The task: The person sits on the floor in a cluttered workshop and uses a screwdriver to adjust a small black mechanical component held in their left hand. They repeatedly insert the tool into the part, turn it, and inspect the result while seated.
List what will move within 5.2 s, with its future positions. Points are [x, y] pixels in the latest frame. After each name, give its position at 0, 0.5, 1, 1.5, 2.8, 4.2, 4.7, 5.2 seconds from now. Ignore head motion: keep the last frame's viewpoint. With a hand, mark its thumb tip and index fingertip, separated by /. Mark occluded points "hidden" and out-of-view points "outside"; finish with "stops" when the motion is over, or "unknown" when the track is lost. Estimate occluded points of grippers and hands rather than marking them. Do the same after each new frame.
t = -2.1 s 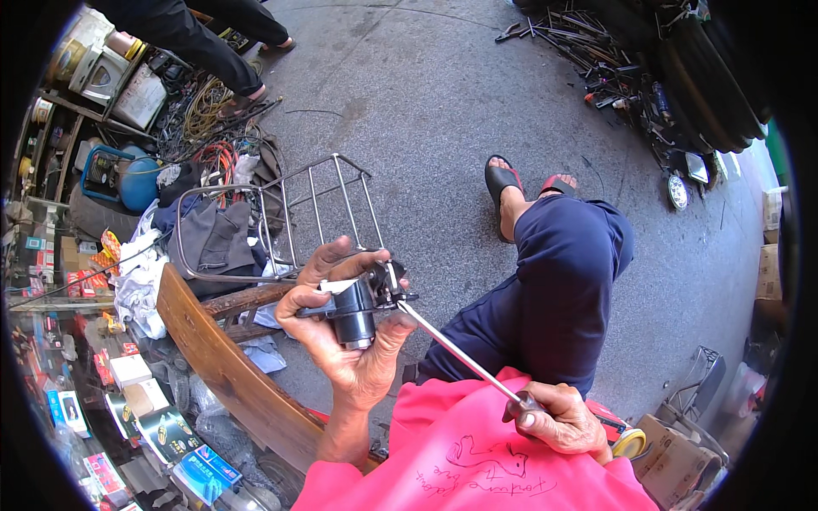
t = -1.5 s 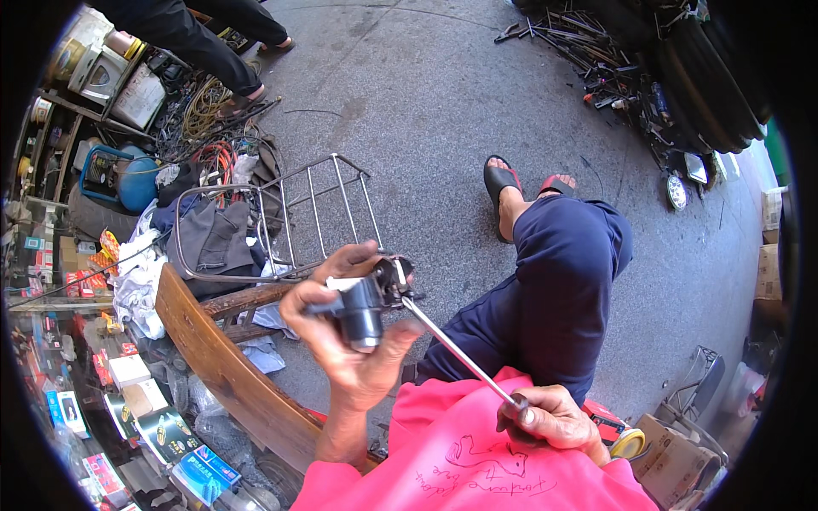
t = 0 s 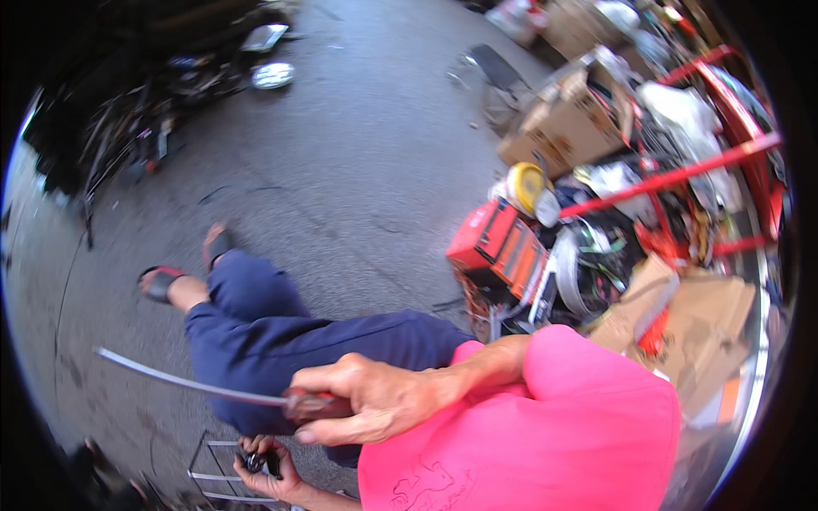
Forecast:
black key lock assembly: [259, 461] [221, 481] outside outside [152, 357] hidden hidden [153, 398]
long red-handled screwdriver: [236, 395] [323, 298] [397, 289] [373, 292] [322, 207] [256, 205] [261, 232] [261, 232]
red and silver utility knife: hidden hidden hidden hidden hidden [193, 212] [191, 210] [244, 260]
left hand: [232, 453]/[237, 443] [193, 473]/[196, 464] outside/[221, 500] outside [120, 340]/[134, 327] [89, 367]/[107, 366] [87, 371]/[104, 365] [119, 408]/[135, 383]
right hand: [306, 441]/[303, 414] [364, 362]/[354, 349] [407, 307]/[413, 307] [380, 300]/[383, 288] [348, 221]/[354, 214] [270, 216]/[276, 206] [196, 222]/[202, 213] [238, 242]/[247, 238]

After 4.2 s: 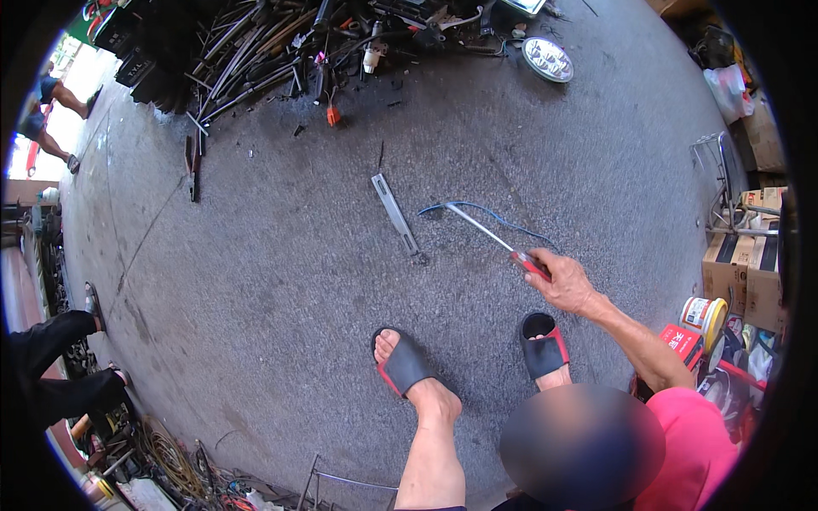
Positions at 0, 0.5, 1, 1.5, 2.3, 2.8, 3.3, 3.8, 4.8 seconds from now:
long red-handled screwdriver: [501, 243] [503, 288] stops
red and silver utility knife: [395, 213] [387, 205] [478, 328] hidden hidden hidden hidden hidden outside
right hand: [528, 277]/[533, 259] [389, 221]/[400, 210] [473, 297]/[480, 288] unknown

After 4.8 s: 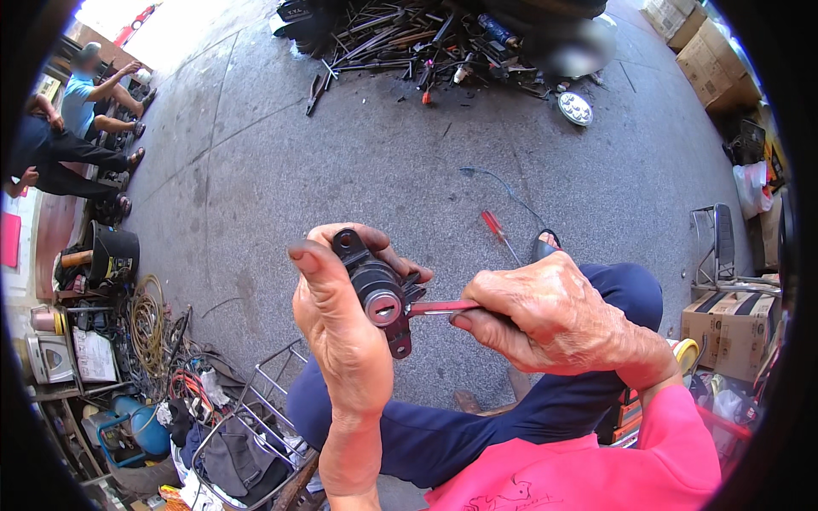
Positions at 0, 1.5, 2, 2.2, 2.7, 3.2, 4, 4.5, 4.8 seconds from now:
black key lock assembly: [378, 291] [356, 294] [367, 303] [370, 304] [385, 298] [379, 297] [381, 288] [405, 272] [394, 271]
red and silver utility knife: [463, 307] [444, 308] [445, 301] [443, 298] [447, 281] [436, 284] [445, 296] [459, 276] [448, 279]
left hand: [282, 252]/[376, 242] [309, 236]/[351, 243] [317, 274]/[336, 257] [321, 280]/[330, 259] [342, 271]/[331, 258] [348, 282]/[333, 261] [361, 301]/[326, 249] [351, 230]/[384, 232] [367, 227]/[373, 237]
right hand: [467, 327]/[484, 313] [436, 331]/[471, 322] [436, 326]/[467, 322] [433, 315]/[455, 334] [434, 297]/[468, 297] [426, 300]/[456, 312] [444, 271]/[425, 330] [448, 257]/[461, 298] [437, 277]/[459, 291]

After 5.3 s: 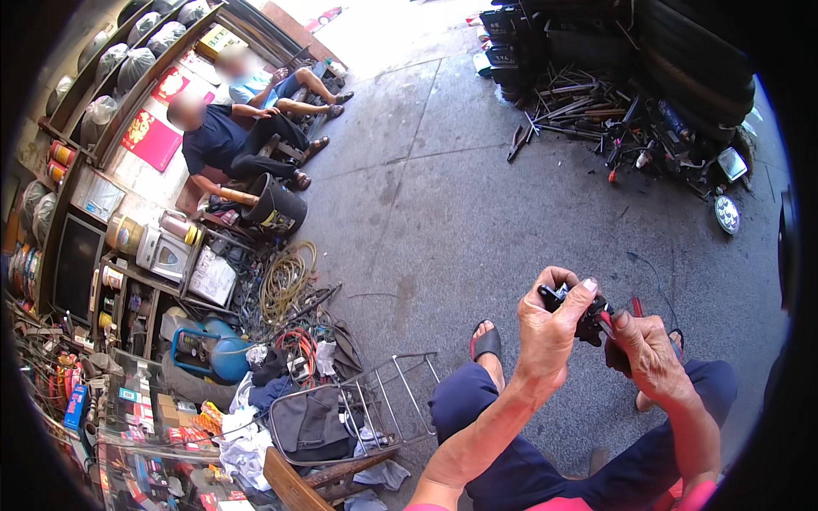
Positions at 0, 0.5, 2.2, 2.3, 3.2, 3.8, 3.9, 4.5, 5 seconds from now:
black key lock assembly: [582, 316] [579, 315] [570, 317] [567, 319] [577, 332] [574, 336] [577, 335] stops
red and silver utility knife: [611, 330] [608, 335] [600, 335] [596, 336] [609, 334] stops
left hand: [587, 281]/[577, 287] [584, 282]/[576, 288] [576, 285]/[573, 291] [573, 286]/[571, 293] [576, 275]/[584, 302] [573, 280]/[577, 313] [575, 279]/[579, 311] [580, 276]/[586, 305] [580, 278]/[587, 307]
right hand: [624, 311]/[614, 364] [615, 312]/[607, 369] [610, 311]/[600, 371] [608, 310]/[597, 371] [617, 307]/[606, 366] [613, 312]/[590, 350] [613, 312]/[588, 343] [620, 304]/[601, 353] [617, 310]/[593, 331]

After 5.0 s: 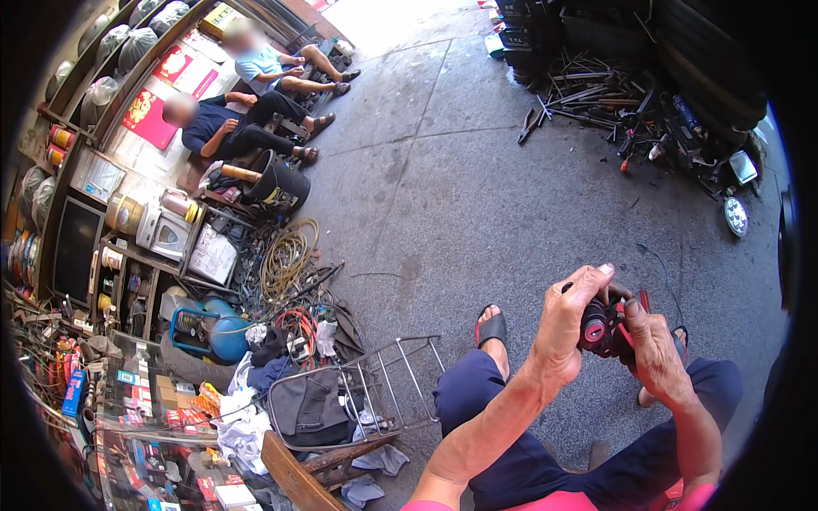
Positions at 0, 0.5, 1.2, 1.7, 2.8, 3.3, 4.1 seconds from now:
black key lock assembly: [598, 324] [601, 330] [576, 322] [547, 304] [574, 309] [578, 296] [570, 309]
red and silver utility knife: [625, 328] [627, 334] [619, 327] [614, 326] [598, 327] [606, 312] [613, 319]
left hand: [600, 266]/[605, 297] [596, 269]/[599, 299] [576, 262]/[583, 299] [521, 237]/[541, 276] [562, 287]/[570, 286] [555, 274]/[567, 274] [554, 303]/[557, 291]
right hand: [634, 302]/[606, 323] [627, 311]/[607, 332] [620, 338]/[626, 354] [613, 339]/[626, 337] [595, 339]/[617, 336] [601, 324]/[621, 319] [611, 328]/[612, 348]

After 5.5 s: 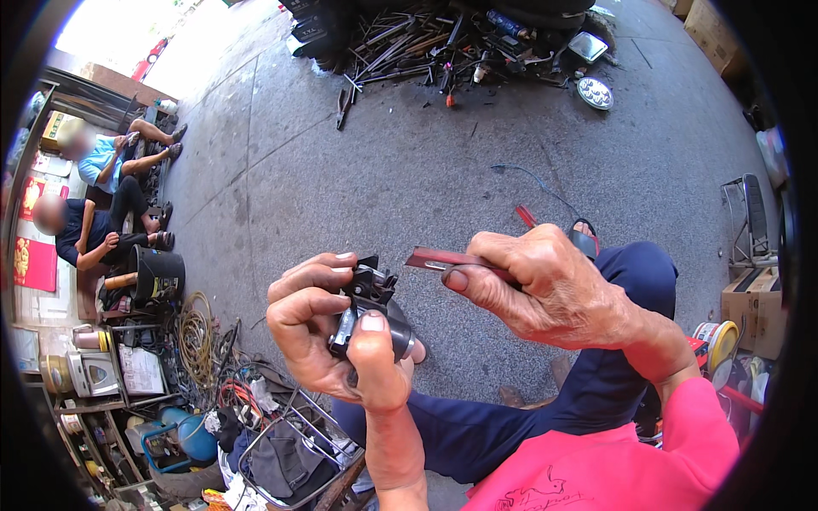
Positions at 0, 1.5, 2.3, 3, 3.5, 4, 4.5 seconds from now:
black key lock assembly: [371, 313] [409, 319] [383, 303] [393, 299] [394, 293] [404, 290] [416, 290]
red and silver utility knife: [460, 264] [473, 279] [452, 291] [444, 299] [442, 294] [458, 279] [472, 275]
left hand: [390, 313]/[333, 304] [427, 308]/[410, 299] [389, 315]/[369, 330] [341, 313]/[369, 328] [339, 296]/[371, 312] [358, 264]/[378, 291] [371, 254]/[389, 290]
right hand: [453, 288]/[479, 288] [473, 295]/[509, 283] [442, 311]/[479, 302] [449, 299]/[452, 328] [446, 294]/[448, 325] [451, 295]/[485, 292] [460, 288]/[501, 274]

